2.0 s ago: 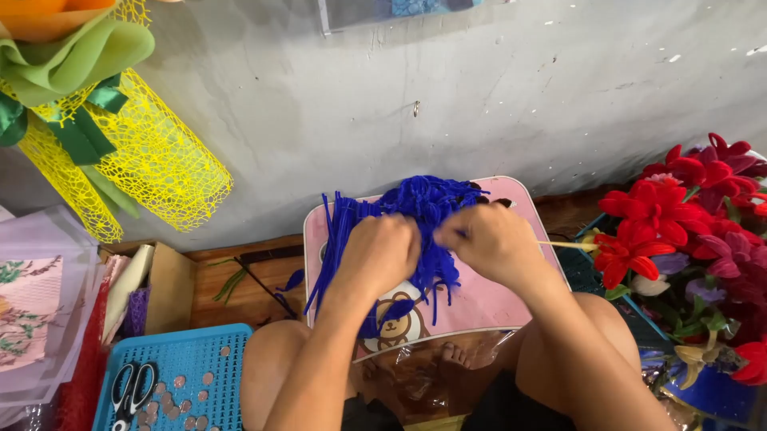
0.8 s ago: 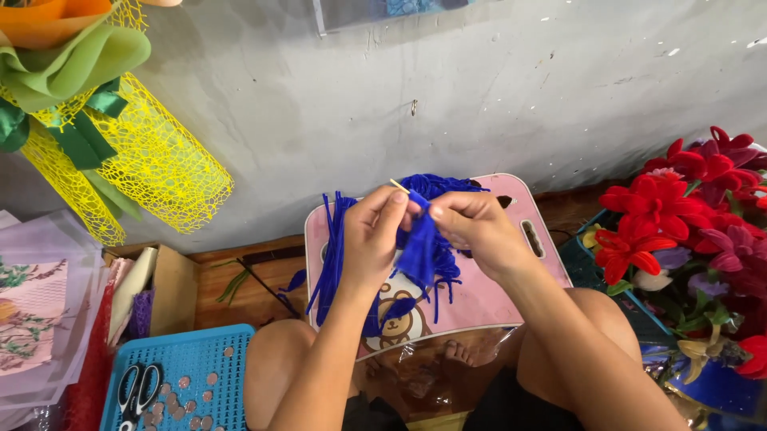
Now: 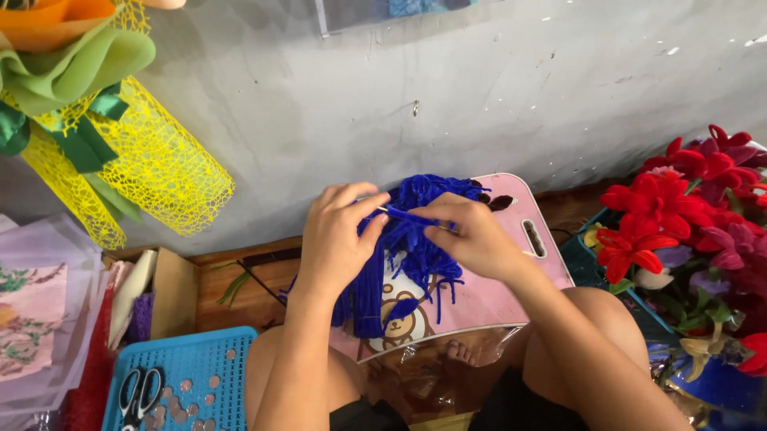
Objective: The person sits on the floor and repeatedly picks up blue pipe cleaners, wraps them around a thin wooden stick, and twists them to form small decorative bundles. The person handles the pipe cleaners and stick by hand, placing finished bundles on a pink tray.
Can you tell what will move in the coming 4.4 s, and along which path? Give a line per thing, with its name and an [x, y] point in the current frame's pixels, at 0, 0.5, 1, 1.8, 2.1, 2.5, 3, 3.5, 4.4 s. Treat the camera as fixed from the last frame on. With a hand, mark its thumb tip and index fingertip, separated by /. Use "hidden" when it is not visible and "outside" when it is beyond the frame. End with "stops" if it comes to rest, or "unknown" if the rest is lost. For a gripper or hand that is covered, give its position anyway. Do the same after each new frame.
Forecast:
thin wooden stick: [443, 225] [479, 204] [477, 200] [469, 202] [470, 214] [461, 232] [458, 207] [436, 147] [352, 140]
blue pipe cleaner bundle: [407, 217] [428, 214] [422, 207] [424, 211] [426, 222] [429, 236] [414, 228] [404, 207] [384, 193]
left hand: [383, 216]/[388, 197] [402, 217]/[404, 224] [401, 212]/[395, 212] [405, 216]/[407, 215] [407, 228]/[416, 227] [425, 234]/[434, 233] [407, 233]/[411, 225] [395, 203]/[401, 192] [376, 189]/[385, 195]
right hand: [427, 229]/[413, 212] [456, 214]/[451, 211] [453, 205]/[451, 206] [451, 210]/[445, 207] [450, 221]/[443, 221] [433, 240]/[426, 241] [428, 211]/[423, 203] [443, 213]/[439, 203] [437, 221]/[433, 201]

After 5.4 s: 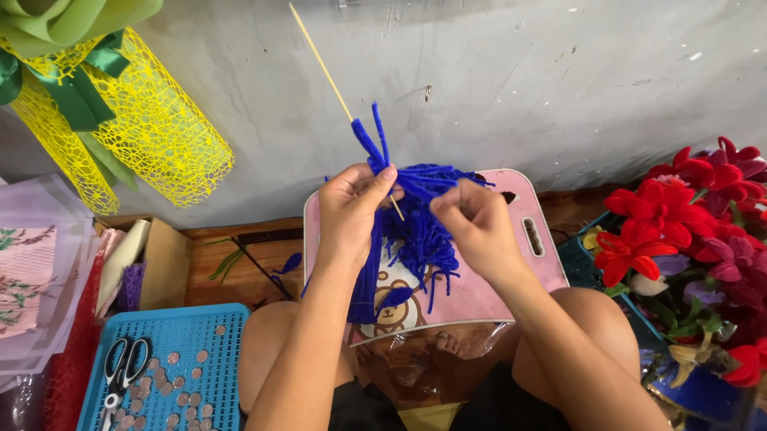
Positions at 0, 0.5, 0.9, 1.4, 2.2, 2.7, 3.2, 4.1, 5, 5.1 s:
thin wooden stick: [345, 110] [365, 107] [408, 128] [397, 125] [366, 121] [416, 131] [468, 143] [410, 89] [390, 91] [389, 90]
blue pipe cleaner bundle: [391, 175] [392, 182] [405, 191] [403, 188] [402, 185] [416, 191] [444, 217] [412, 185] [399, 182] [403, 181]
left hand: [394, 171]/[394, 169] [397, 177]/[390, 169] [411, 196]/[405, 189] [401, 182]/[402, 183] [401, 185]/[397, 177] [420, 199]/[417, 189] [438, 219]/[443, 215] [403, 178]/[411, 174] [388, 175]/[390, 170] [395, 172]/[396, 165]
right hand: [439, 201]/[439, 214] [432, 198]/[434, 217] [454, 178]/[457, 196] [429, 205]/[423, 210] [436, 198]/[425, 209] [459, 178]/[461, 158] [471, 184]/[472, 187] [444, 205]/[452, 212] [432, 207]/[431, 214] [438, 204]/[439, 212]

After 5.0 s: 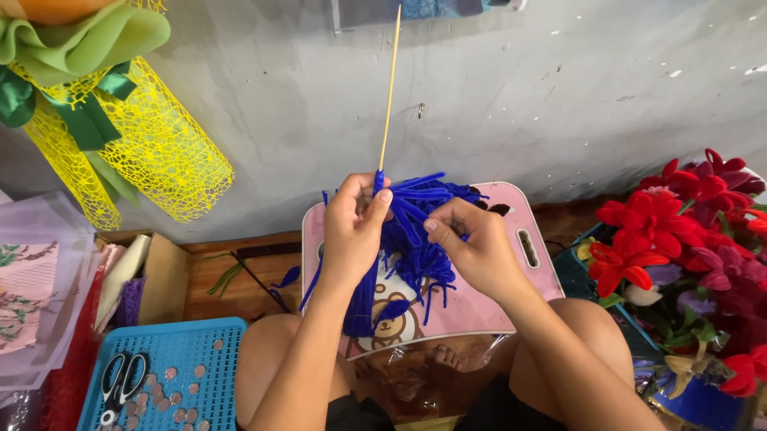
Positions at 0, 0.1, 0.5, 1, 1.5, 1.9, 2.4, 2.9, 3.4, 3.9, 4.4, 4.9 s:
thin wooden stick: [388, 110] [387, 110] [397, 112] [425, 126] [478, 173] [455, 176] [435, 157] [373, 118] [429, 159] [618, 176] [456, 226] [462, 230]
blue pipe cleaner bundle: [397, 196] [400, 195] [399, 198] [411, 210] [431, 227] [405, 230] [399, 217] [359, 195] [397, 217] [411, 249] [421, 237] [423, 237]
left hand: [386, 189]/[388, 185] [393, 187]/[394, 180] [391, 196]/[393, 205] [401, 205]/[406, 199] [422, 235]/[421, 247] [392, 235]/[394, 244] [389, 216]/[387, 231] [356, 189]/[361, 200] [386, 214]/[386, 234] [408, 238]/[369, 253] [421, 241]/[419, 252] [418, 230]/[419, 244]
right hand: [428, 220]/[428, 227] [434, 217]/[435, 225] [420, 233]/[423, 246] [480, 182]/[466, 211] [466, 200]/[469, 215] [439, 234]/[446, 252] [444, 206]/[440, 232] [441, 216]/[435, 246] [442, 216]/[436, 232] [674, 154]/[635, 161] [427, 230]/[423, 222] [434, 236]/[439, 244]

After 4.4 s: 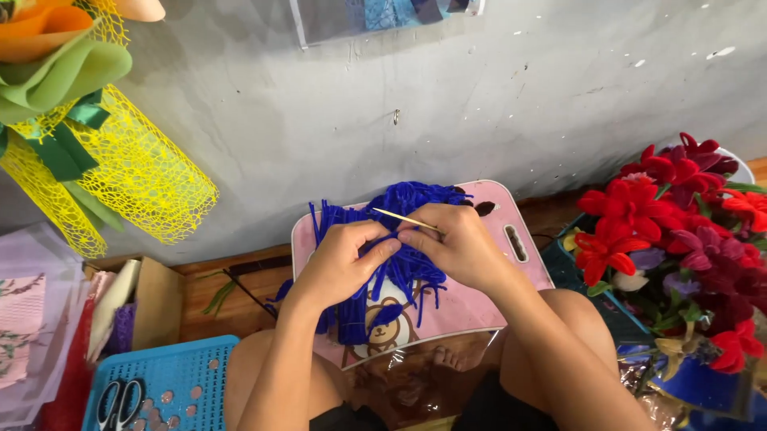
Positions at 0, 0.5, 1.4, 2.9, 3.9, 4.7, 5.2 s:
thin wooden stick: [429, 227] [433, 231] [539, 162] [497, 193] [466, 197] [500, 184] [486, 173]
blue pipe cleaner bundle: [395, 241] [397, 241] [311, 225] [408, 209] [407, 221] [429, 248] [369, 179]
left hand: [396, 244]/[395, 255] [390, 235]/[394, 248] [299, 218]/[304, 228] [178, 365]/[160, 349] [201, 389]/[153, 362] [422, 247]/[420, 248] [358, 165]/[357, 168]
right hand: [401, 234]/[397, 226] [407, 239]/[413, 246] [501, 177]/[502, 183] [474, 185]/[484, 207] [445, 195]/[446, 215] [473, 180]/[502, 205] [466, 175]/[471, 202]

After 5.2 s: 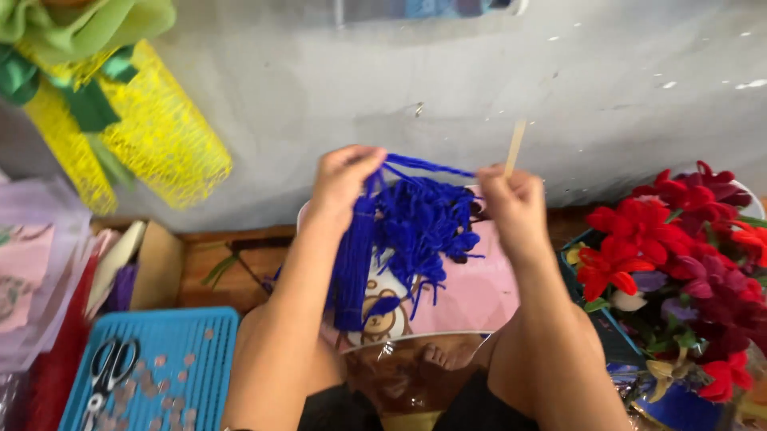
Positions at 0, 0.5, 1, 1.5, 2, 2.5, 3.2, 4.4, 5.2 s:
thin wooden stick: [508, 174] [460, 194] [474, 208] [469, 206] [451, 208] [459, 204] [426, 215] [419, 222] [436, 213]
blue pipe cleaner bundle: [389, 165] [410, 152] [420, 168] [416, 166] [400, 161] [409, 164] [339, 139] [313, 143] [351, 147]
left hand: [379, 150]/[378, 152] [408, 157]/[406, 149] [423, 171]/[418, 174] [418, 168]/[421, 176] [405, 158]/[406, 167] [413, 161]/[413, 171] [340, 139]/[342, 149] [313, 138]/[315, 151] [353, 142]/[352, 157]
right hand: [488, 173]/[489, 201] [434, 185]/[437, 183] [431, 191]/[437, 182] [430, 196]/[432, 203] [418, 193]/[418, 190] [420, 203]/[425, 216] [396, 215]/[396, 209] [396, 219]/[389, 223] [409, 203]/[405, 217]

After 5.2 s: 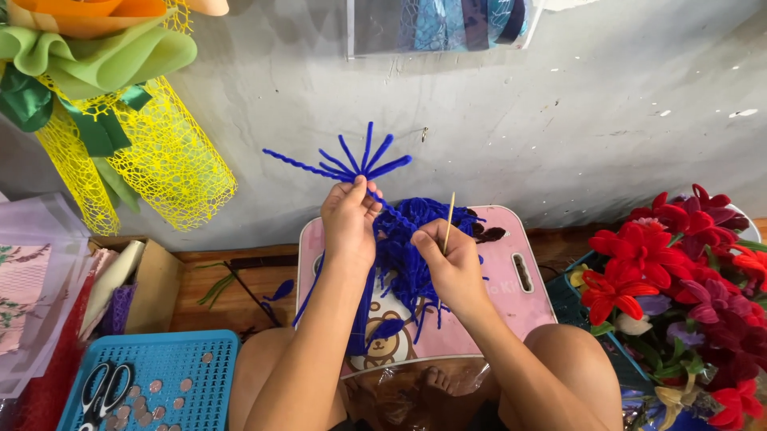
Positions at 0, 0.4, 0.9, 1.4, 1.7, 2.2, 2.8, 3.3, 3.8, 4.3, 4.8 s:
thin wooden stick: [446, 243] [452, 243] [426, 250] [433, 249] [418, 245] [454, 237] [447, 246] [468, 239] [531, 206] [473, 246] [485, 245]
blue pipe cleaner bundle: [361, 177] [325, 181] [359, 185] [356, 182] [342, 179] [330, 175] [354, 170] [366, 171] [411, 196] [453, 209] [468, 213]
left hand: [362, 172]/[361, 187] [322, 176]/[324, 188] [360, 184]/[360, 195] [356, 181]/[358, 192] [342, 176]/[345, 188] [326, 173]/[332, 186] [354, 168]/[352, 181] [370, 171]/[373, 180] [413, 196]/[411, 204] [448, 217]/[441, 218] [452, 215]/[465, 189]
right hand: [418, 233]/[414, 247] [426, 243]/[423, 249] [402, 245]/[407, 242] [410, 243]/[408, 250] [408, 247]/[405, 266] [434, 234]/[428, 251] [420, 236]/[412, 254] [442, 240]/[439, 260] [507, 193]/[493, 207] [463, 211]/[451, 234] [467, 217]/[457, 241]

